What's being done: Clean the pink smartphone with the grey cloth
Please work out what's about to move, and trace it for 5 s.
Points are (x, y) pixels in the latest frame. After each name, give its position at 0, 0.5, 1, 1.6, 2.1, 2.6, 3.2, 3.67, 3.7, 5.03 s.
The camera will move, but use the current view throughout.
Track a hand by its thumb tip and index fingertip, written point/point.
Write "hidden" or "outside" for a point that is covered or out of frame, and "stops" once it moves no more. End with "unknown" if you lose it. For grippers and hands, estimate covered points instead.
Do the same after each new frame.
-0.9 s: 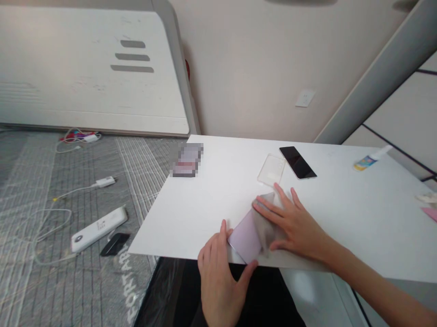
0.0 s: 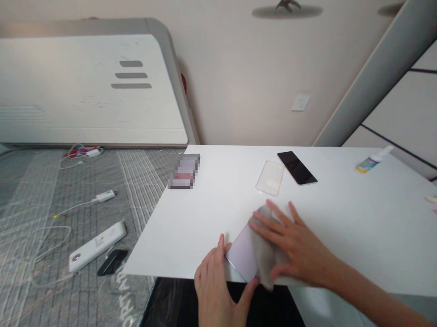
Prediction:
pink smartphone: (250, 245) (252, 242) (249, 246) (253, 243) (255, 239) (253, 240) (252, 242) (250, 243) (250, 244) (264, 246)
grey cloth: (266, 243) (268, 231) (258, 254) (270, 269) (263, 280) (268, 268) (279, 236) (273, 231) (268, 246) (264, 256)
left hand: (245, 273)/(221, 241) (246, 271)/(220, 240) (239, 272)/(219, 245) (252, 274)/(222, 245) (251, 275)/(226, 248) (259, 278)/(221, 244) (254, 275)/(222, 244) (250, 273)/(222, 243) (250, 273)/(222, 243) (243, 270)/(251, 256)
right hand: (266, 297)/(249, 232) (263, 295)/(247, 229) (256, 307)/(241, 233) (272, 312)/(255, 242) outside/(249, 247) (273, 305)/(252, 252) (266, 291)/(257, 233) (263, 289)/(252, 231) (263, 293)/(251, 233) (289, 252)/(262, 240)

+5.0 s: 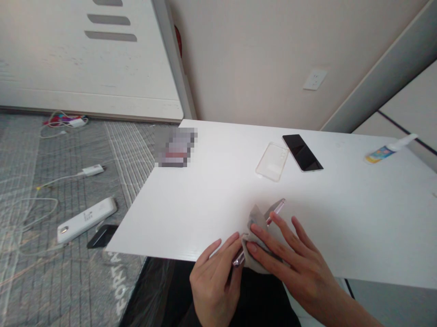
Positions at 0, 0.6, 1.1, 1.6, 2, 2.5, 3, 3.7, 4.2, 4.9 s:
pink smartphone: (259, 232) (257, 229) (243, 227) (234, 223) (236, 226) (230, 235) (246, 247) (252, 238) stops
grey cloth: (258, 241) (331, 194) (333, 191) (333, 191) (334, 192) (324, 195) (326, 199) (258, 231) (251, 239) (243, 256)
left hand: (235, 254)/(245, 241) (239, 248)/(244, 238) (231, 247)/(228, 249) (225, 243)/(211, 224) (226, 245)/(214, 219) (234, 261)/(220, 229) (224, 263)/(240, 241) (244, 257)/(244, 243) unknown
right hand: (287, 240)/(260, 227) (333, 205)/(341, 175) unknown

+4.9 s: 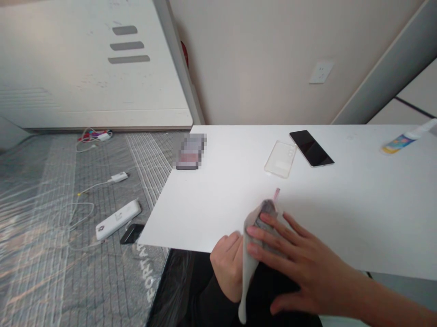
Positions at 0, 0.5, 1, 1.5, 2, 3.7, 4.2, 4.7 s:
pink smartphone: (263, 232) (264, 229) (265, 227) (263, 225) hidden (268, 224) (267, 205) (270, 202)
grey cloth: (257, 247) (254, 238) (259, 231) (258, 229) (255, 232) (265, 237) (302, 201) (285, 205)
right hand: (272, 276)/(257, 222) (270, 259)/(257, 216) (281, 248)/(255, 217) (289, 240)/(257, 215) (293, 244)/(256, 221) (265, 253)/(247, 264) (284, 203)/(287, 190) (294, 205)/(273, 193)

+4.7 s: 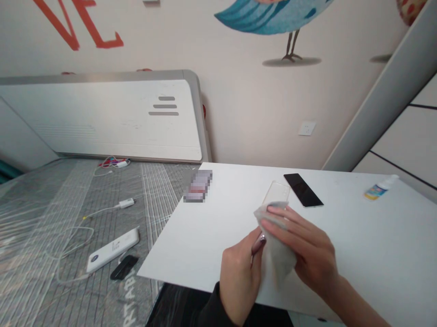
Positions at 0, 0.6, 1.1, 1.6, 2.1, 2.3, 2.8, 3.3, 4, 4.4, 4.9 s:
pink smartphone: (265, 238) (255, 246) (244, 233) (261, 253) (257, 256) (255, 256) (256, 242) (255, 267) (261, 241) (249, 233) (243, 226)
grey cloth: (277, 242) (294, 232) (264, 290) (268, 243) (267, 239) (256, 255) (252, 268) (258, 261) (264, 231) (252, 237) (257, 227)
left hand: (260, 246)/(271, 230) (252, 244)/(242, 231) (227, 229)/(249, 217) (245, 241)/(268, 236) (242, 241)/(261, 235) (240, 238)/(263, 236) (239, 232)/(267, 238) (231, 228)/(257, 244) (204, 183)/(207, 187) (242, 225)/(246, 249) (236, 227)/(238, 249)
right hand: (282, 240)/(264, 228) (282, 224)/(277, 218) (263, 273)/(254, 273) (255, 297)/(253, 237) (258, 313)/(248, 237) (261, 319)/(244, 242) outside/(241, 262) (256, 274)/(238, 248) (273, 236)/(253, 218) (260, 233)/(242, 221) (267, 243)/(246, 217)

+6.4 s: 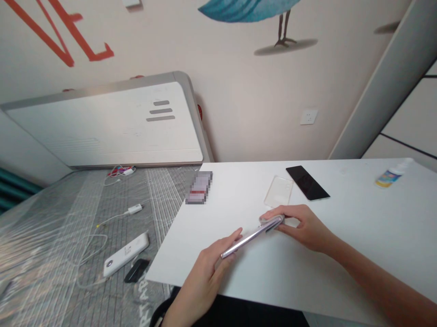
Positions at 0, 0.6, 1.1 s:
pink smartphone: (252, 237) (253, 254) (261, 257)
grey cloth: (281, 222) (266, 236) (254, 253)
left hand: (234, 255)/(237, 231) (253, 279)/(242, 241) (258, 278)/(238, 241)
right hand: (271, 225)/(265, 221) (280, 257)/(261, 248) (282, 273)/(251, 257)

